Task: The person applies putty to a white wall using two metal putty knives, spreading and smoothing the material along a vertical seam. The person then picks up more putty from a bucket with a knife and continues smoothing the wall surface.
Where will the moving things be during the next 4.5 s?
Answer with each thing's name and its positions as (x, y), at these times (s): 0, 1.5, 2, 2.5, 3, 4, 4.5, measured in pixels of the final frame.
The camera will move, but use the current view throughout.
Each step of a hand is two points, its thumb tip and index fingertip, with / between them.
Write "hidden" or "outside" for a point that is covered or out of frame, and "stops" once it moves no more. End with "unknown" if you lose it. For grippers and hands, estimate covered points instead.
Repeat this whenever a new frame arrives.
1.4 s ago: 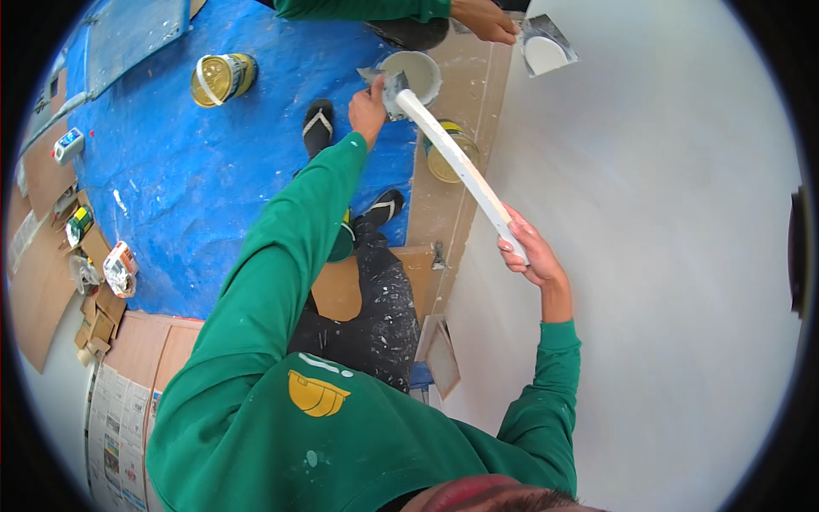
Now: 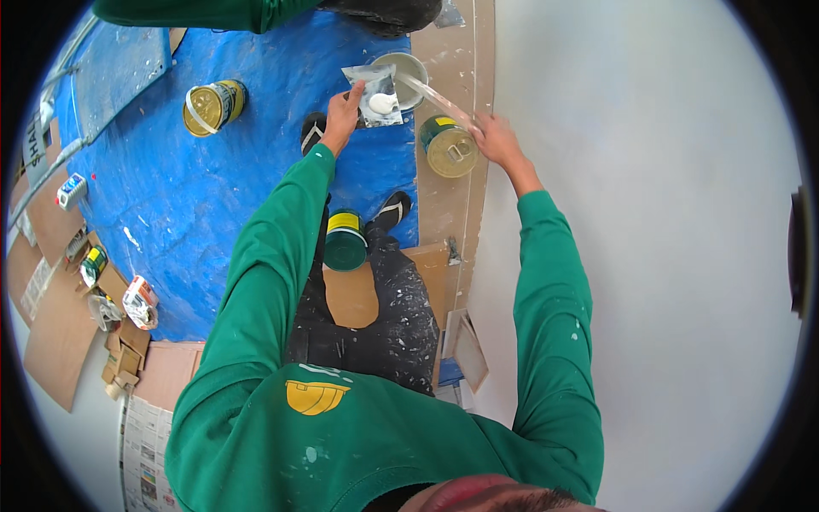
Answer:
long wooden stir stick: (442, 102) (422, 93) stops
smaller metal putty knife: (380, 106) (369, 120) (427, 166) (624, 500) outside outside outside
wide metal putty knife: (363, 78) (422, 125) (542, 249) outside outside outside outside
left hand: (362, 80)/(358, 108) (360, 91)/(365, 112) (402, 124)/(416, 146) outside/(644, 485) outside outside outside
right hand: (471, 126)/(474, 111) (433, 145)/(426, 149) (548, 281)/(539, 272) outside outside outside/(522, 509) outside

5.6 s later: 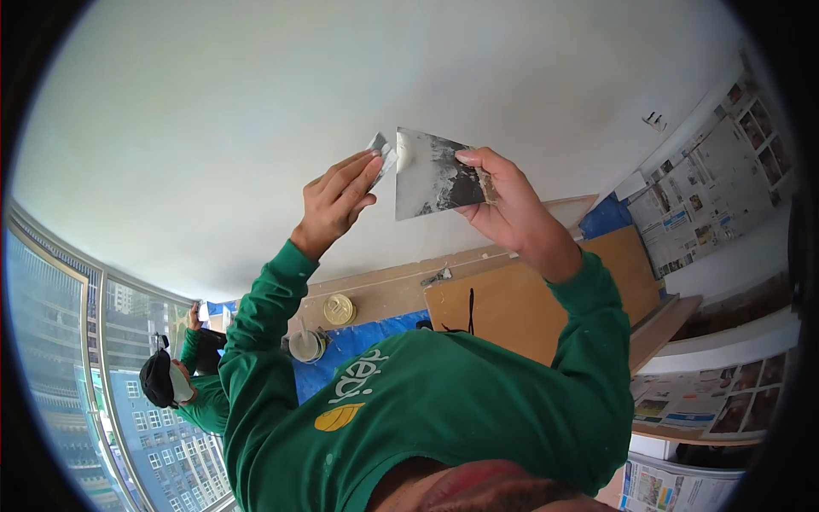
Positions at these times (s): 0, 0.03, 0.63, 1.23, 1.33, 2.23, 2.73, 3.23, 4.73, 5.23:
smaller metal putty knife: (380, 157) (379, 158) (336, 270) (326, 284) (323, 280) (326, 266) (330, 264) (346, 257) (372, 183) (337, 270)
wide metal putty knife: (435, 175) (439, 159) outside outside (510, 4) (503, 27) (477, 115) (453, 170) (431, 162) outside
left hand: (379, 200)/(377, 165) (378, 195)/(378, 164) (310, 270)/(326, 260) (302, 281)/(316, 274) (298, 279)/(312, 272) (303, 261)/(319, 257) (309, 257)/(325, 255) (320, 250)/(337, 245) (373, 229)/(375, 193) (324, 278)/(330, 271)
right hand: (464, 147)/(452, 150) (472, 137)/(460, 139) outside (510, 13)/outside (524, 16)/outside (511, 47)/(499, 18) (477, 130)/(473, 106) (453, 182)/(452, 160) (462, 136)/(444, 138) outside

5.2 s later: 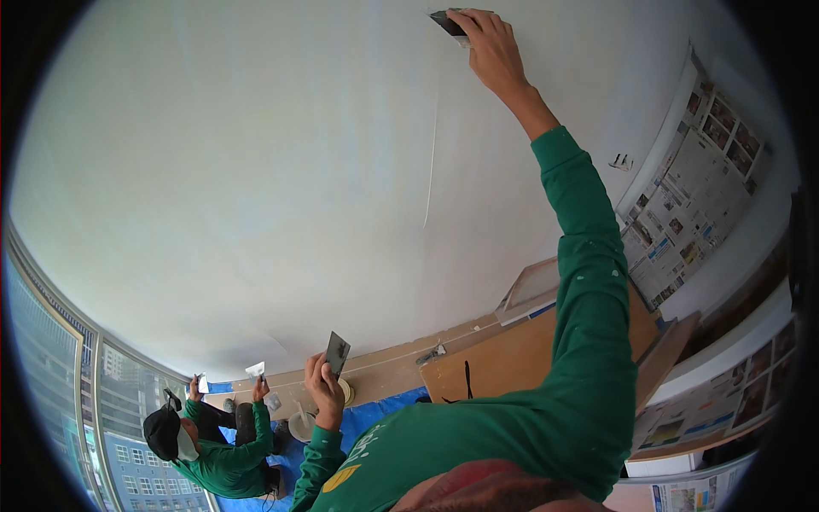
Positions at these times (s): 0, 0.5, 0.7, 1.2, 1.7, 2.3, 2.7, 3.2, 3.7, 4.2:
smaller metal putty knife: (335, 353) (325, 366) (322, 359) (316, 359) (311, 364) (385, 288) (397, 297) (392, 306) (361, 286) (344, 322)
wide metal putty knife: (453, 23) (454, 20) (440, 49) (441, 172) (420, 238) (432, 258) (434, 261) (457, 287) (398, 289) (435, 30)
left hand: (324, 361)/(328, 355) (311, 372)/(317, 369) (308, 364)/(314, 362) (301, 361)/(308, 360) (293, 363)/(302, 371) (352, 276)/(381, 274) (360, 272)/(394, 272) (353, 270)/(391, 276) (361, 344)/(354, 282) (336, 335)/(337, 319)
right hand: (475, 36)/(454, 14) (465, 18)/outside (461, 61)/(443, 38) (443, 190)/(434, 163) (417, 253)/(416, 229) (439, 277)/(429, 255) (447, 273)/(424, 267) (448, 264)/(438, 258) (423, 260)/(406, 264) (443, 55)/(433, 32)

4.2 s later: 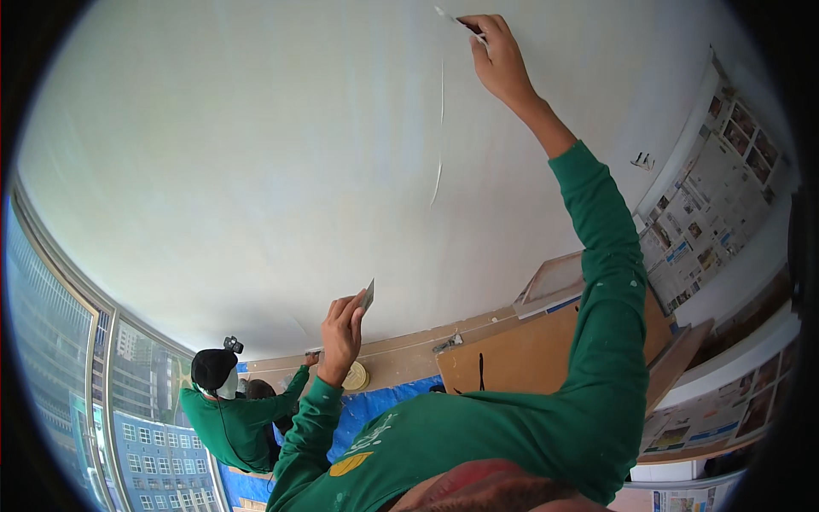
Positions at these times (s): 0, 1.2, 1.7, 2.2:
smaller metal putty knife: (367, 297) (346, 326) (341, 334) (365, 307)
wide metal putty knife: (461, 24) (445, 133) (432, 220) (412, 246)
left hand: (359, 309)/(360, 294) (334, 325)/(339, 327) (328, 331)/(332, 339) (336, 296)/(360, 292)
right hand: (468, 47)/(459, 26) (453, 150)/(440, 124) (434, 233)/(428, 210) (417, 259)/(410, 243)

